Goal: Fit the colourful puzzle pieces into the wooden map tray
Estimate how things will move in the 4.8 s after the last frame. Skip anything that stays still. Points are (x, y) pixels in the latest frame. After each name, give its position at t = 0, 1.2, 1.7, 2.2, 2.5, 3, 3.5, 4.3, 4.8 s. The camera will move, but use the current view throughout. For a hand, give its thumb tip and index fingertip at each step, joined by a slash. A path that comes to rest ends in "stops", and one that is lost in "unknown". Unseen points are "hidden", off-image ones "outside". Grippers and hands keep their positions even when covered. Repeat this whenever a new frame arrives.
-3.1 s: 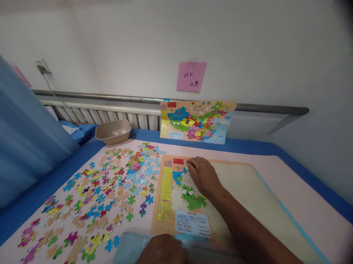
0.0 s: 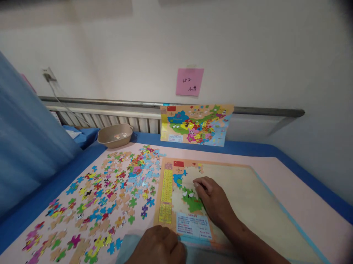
left hand: (185, 243)/(176, 254) (184, 242)/(176, 252) (177, 246)/(171, 252) (146, 218)/(146, 222) (133, 209)/(133, 215) (137, 215)/(140, 214) (142, 209)/(144, 214) (141, 204)/(144, 208) (142, 205)/(146, 203)
right hand: (195, 183)/(193, 187) (206, 174)/(203, 175) (202, 175)/(201, 175) unknown

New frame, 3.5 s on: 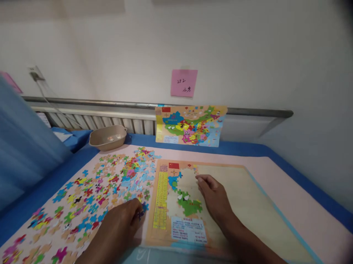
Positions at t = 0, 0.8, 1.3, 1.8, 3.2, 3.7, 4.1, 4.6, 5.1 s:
left hand: (136, 215)/(137, 220) (134, 210)/(137, 213) (135, 210)/(139, 209) (128, 212)/(136, 211) (136, 208)/(139, 208) (138, 212)/(142, 211) (139, 207)/(142, 211) (136, 212)/(141, 210) (138, 210)/(141, 210)
right hand: (198, 178)/(195, 179) (195, 180)/(192, 181) (191, 185)/(188, 184) (188, 186)/(185, 186) (200, 175)/(196, 175) (199, 175)/(196, 175) stops

